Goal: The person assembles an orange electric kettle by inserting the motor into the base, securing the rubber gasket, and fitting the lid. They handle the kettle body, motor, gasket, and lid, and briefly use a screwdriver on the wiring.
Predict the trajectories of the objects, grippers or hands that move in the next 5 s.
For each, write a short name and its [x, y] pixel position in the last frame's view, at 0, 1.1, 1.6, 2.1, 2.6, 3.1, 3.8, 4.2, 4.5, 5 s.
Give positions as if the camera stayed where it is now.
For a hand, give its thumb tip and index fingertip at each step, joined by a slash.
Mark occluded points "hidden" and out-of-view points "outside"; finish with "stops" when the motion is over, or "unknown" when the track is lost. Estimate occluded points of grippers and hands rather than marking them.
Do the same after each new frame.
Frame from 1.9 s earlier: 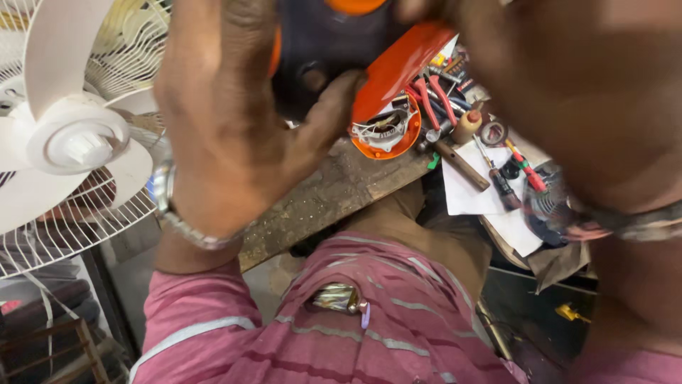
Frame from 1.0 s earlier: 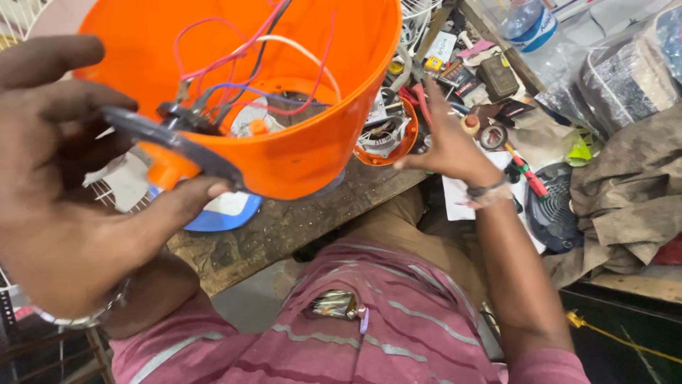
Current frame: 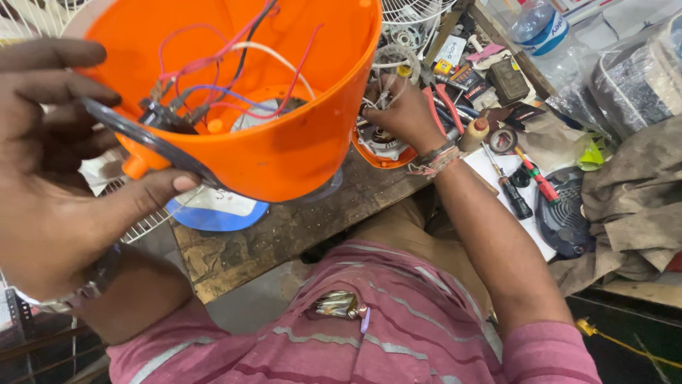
orange plastic appliance body: [240, 91] [293, 82] [261, 82] [280, 124] [277, 139] [276, 140] [264, 181] [301, 176] [289, 176] [294, 174]
black gasket ring: hidden hidden hidden hidden hidden hidden [320, 209] [317, 160] [288, 170] [288, 161]
left hand: [189, 178]/[91, 99] [263, 158]/[201, 117] [258, 168]/[195, 134] [275, 205]/[238, 188] [270, 213]/[242, 194] [282, 216]/[241, 204] [247, 240]/[235, 226] [283, 227]/[297, 227] [297, 225]/[248, 200] [360, 218]/[326, 174]
right hand: [365, 113]/[371, 94] [350, 120]/[335, 92] [384, 145]/[392, 74] [412, 169]/[431, 146] [407, 171]/[424, 142] [385, 194]/[386, 183] [328, 204]/[323, 198] [282, 195]/[277, 166] [309, 203]/[301, 184] [421, 163]/[437, 141]

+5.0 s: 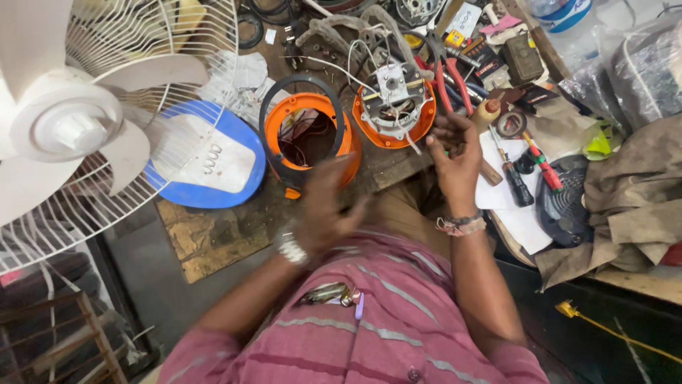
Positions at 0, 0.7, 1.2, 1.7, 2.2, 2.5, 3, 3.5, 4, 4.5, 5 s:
orange plastic appliance body: [311, 139] [311, 139] [311, 139] [311, 139] [300, 154] [304, 150] [307, 148] [298, 130] [318, 163] stops
black gasket ring: [303, 128] [303, 128] [303, 128] [303, 128] [289, 139] [292, 136] [300, 140] [291, 116] [309, 153] stops
metal electric motor with wires: [392, 99] [385, 96] [411, 78] [443, 113] [431, 122] [414, 121] [384, 107] [509, 74] [494, 131] [514, 142] [482, 143]
left hand: [365, 197]/[334, 150] [409, 117]/[341, 78] [424, 92]/[347, 43] [438, 143]/[409, 94] [252, 141]/[257, 135] [242, 148]/[252, 145] [277, 167]/[265, 142] [258, 142]/[247, 100] [282, 92]/[279, 80] [330, 84]/[336, 81] [292, 119]/[293, 110]
right hand: [430, 142]/[449, 118] [421, 156]/[439, 135] [420, 163]/[468, 116] [480, 153]/[494, 106] [481, 122]/[451, 102] [462, 115]/[432, 97] [420, 87]/[405, 82] [569, 102]/[533, 66] [550, 154]/[519, 113] [569, 177]/[544, 129] [536, 169]/[512, 129]

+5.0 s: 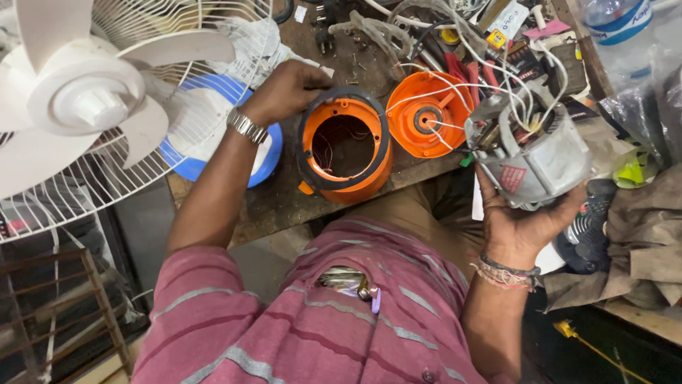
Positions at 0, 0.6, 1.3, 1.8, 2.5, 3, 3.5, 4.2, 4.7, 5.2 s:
orange plastic appliance body: [346, 147] [346, 146] [345, 147] [344, 149] [346, 145] [346, 133] [347, 134] [342, 138] stops
black gasket ring: [342, 138] [342, 138] [342, 138] [342, 138] [342, 138] [340, 109] [343, 105] [340, 107] [342, 108] [332, 104]
metal electric motor with wires: [530, 149] [507, 155] [504, 154] [507, 154] [518, 154] [521, 151] [526, 144] [542, 125] [505, 132] [493, 139]
left hand: [330, 97]/[332, 87] [334, 113]/[340, 102] [332, 112]/[338, 101] [331, 115]/[336, 99] [291, 108]/[286, 106] [303, 128]/[292, 103] [325, 124]/[309, 87] [370, 144]/[346, 95] [324, 143]/[312, 121] [345, 148]/[334, 143]
right hand: [587, 185]/[562, 139] [562, 185]/[535, 144] [559, 183]/[534, 142] [562, 183]/[536, 142] [571, 187]/[546, 143] [572, 183]/[548, 142] [570, 163]/[558, 131] [586, 133]/[610, 110] [573, 143]/[531, 109] [552, 157]/[514, 125]

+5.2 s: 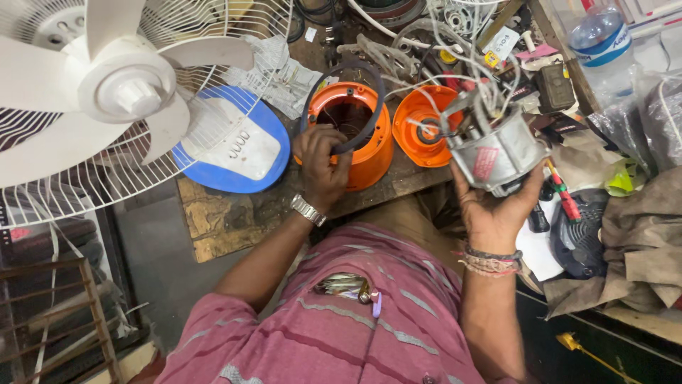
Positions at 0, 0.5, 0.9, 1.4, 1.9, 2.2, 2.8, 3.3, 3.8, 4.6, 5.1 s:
black gasket ring: [343, 107] [348, 110] [354, 109] [354, 109] [355, 109] [353, 106] [352, 105] [342, 96] [356, 116] [338, 112] [350, 121]
metal electric motor with wires: [493, 144] [452, 156] [448, 164] [441, 173] [441, 143] [435, 122] [424, 109] [406, 114] [402, 116] [376, 108] [377, 115]
left hand: [353, 148]/[344, 143] [355, 155]/[331, 138] [376, 76]/[392, 48] [371, 76]/[384, 57] [351, 139]/[369, 93] [329, 128]/[338, 119] [336, 125]/[342, 114] [336, 113]/[328, 69] [349, 132]/[342, 101] [364, 155]/[310, 72] [380, 158]/[336, 76]
right hand: [548, 160]/[512, 132] [504, 164]/[469, 146] [500, 173]/[467, 156] [488, 181]/[461, 166] [474, 139]/[476, 125] [458, 110]/[467, 89] [459, 91]/[449, 87] [430, 115]/[441, 91] [422, 106]/[432, 88] [374, 111]/[396, 79] [375, 118]/[386, 83]

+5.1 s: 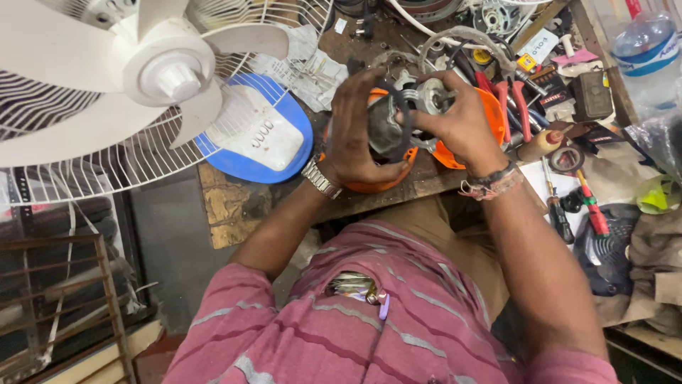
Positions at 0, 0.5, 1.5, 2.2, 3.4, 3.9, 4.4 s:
black gasket ring: [378, 119] [366, 122] [369, 124] [369, 124] [369, 124] [369, 124] [363, 124]
metal electric motor with wires: [403, 115] [396, 117] [396, 116] [398, 119] [398, 112] [391, 115] [385, 116]
left hand: [403, 159]/[367, 73] [331, 131]/[330, 111] [331, 137]/[323, 131] [347, 148]/[340, 139] [389, 199]/[389, 163] [375, 196]/[370, 181] [380, 179]/[342, 108]
right hand: [401, 118]/[415, 83] [403, 115]/[415, 83] [404, 115]/[416, 83] [403, 115]/[418, 82] [403, 110]/[419, 79] [394, 118]/[412, 81] [382, 125]/[400, 82]

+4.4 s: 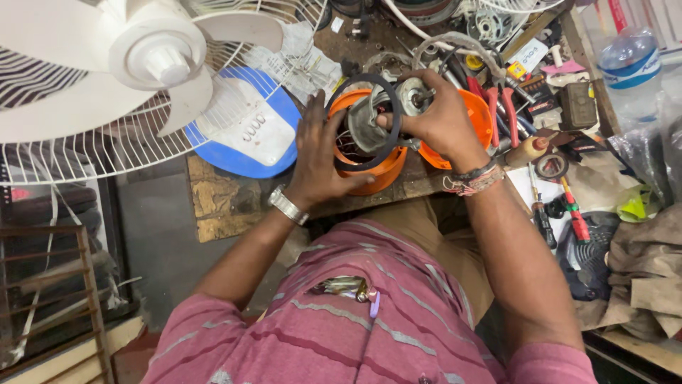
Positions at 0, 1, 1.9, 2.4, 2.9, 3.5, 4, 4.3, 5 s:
black gasket ring: [362, 122] [352, 111] [352, 116] [371, 126] stops
metal electric motor with wires: [385, 114] [359, 120] [357, 131] [366, 132] stops
left hand: [376, 177]/[342, 104] [374, 152]/[308, 73] [382, 154]/[312, 72] [396, 165]/[339, 83] [365, 179]/[317, 123] stops
right hand: [381, 123]/[402, 81] [353, 144]/[366, 85] [370, 139]/[356, 107] [370, 159]/[365, 103] [356, 159]/[380, 114] [372, 162]/[369, 111] [366, 166]/[373, 102] [363, 163]/[372, 108] [360, 163]/[379, 113]

